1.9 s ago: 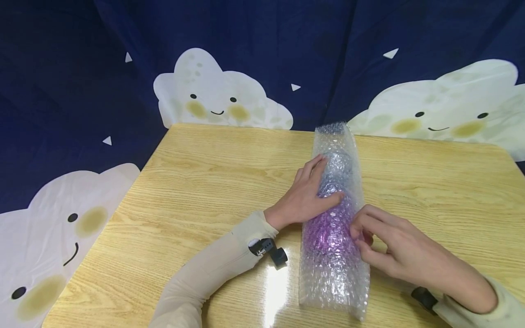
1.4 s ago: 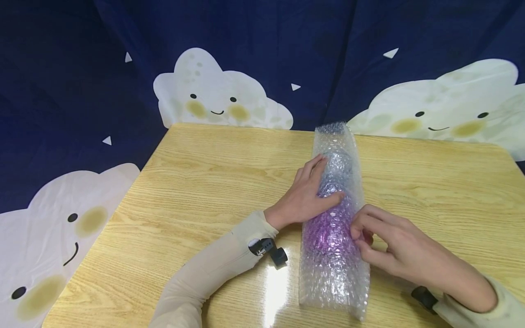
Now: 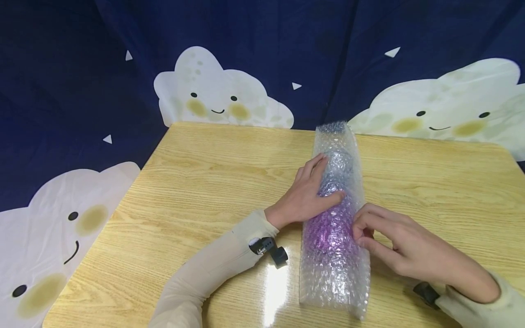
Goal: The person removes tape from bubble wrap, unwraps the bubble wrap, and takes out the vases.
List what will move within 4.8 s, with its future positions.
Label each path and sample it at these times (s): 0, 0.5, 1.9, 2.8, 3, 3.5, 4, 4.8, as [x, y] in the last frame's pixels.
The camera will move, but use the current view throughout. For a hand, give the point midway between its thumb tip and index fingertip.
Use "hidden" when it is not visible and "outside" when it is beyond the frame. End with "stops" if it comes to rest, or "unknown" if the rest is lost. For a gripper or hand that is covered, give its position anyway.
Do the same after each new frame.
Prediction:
clear bubble wrap sheet: [336, 221] [335, 221] [336, 220] [338, 221] [338, 221] [340, 222] [343, 223] [347, 224]
right hand: [359, 242] [361, 243] [364, 245] [368, 247] [370, 249] [373, 251] [376, 252] [381, 250]

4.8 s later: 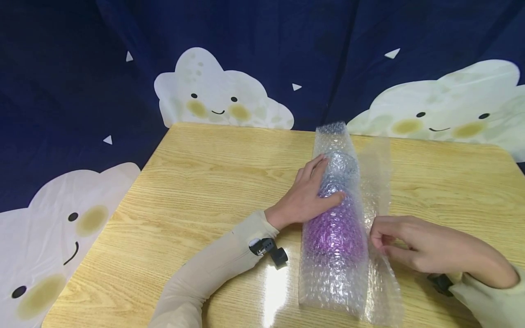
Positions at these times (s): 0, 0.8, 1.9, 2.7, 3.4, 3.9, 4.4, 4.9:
right hand: [382, 251] [387, 244] [400, 218] [378, 206] [376, 215] [374, 219] [373, 223] [372, 224]

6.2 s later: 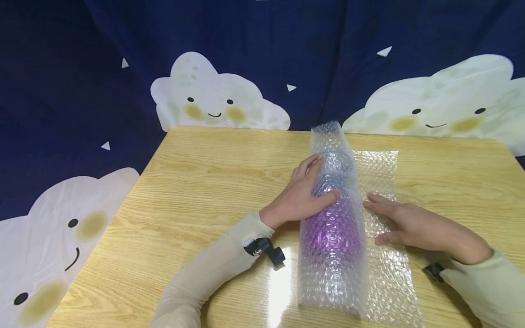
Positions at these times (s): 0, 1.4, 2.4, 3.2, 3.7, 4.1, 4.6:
left hand: [333, 172] [355, 185] [353, 199] [353, 201] [351, 200] [352, 199] [348, 198]

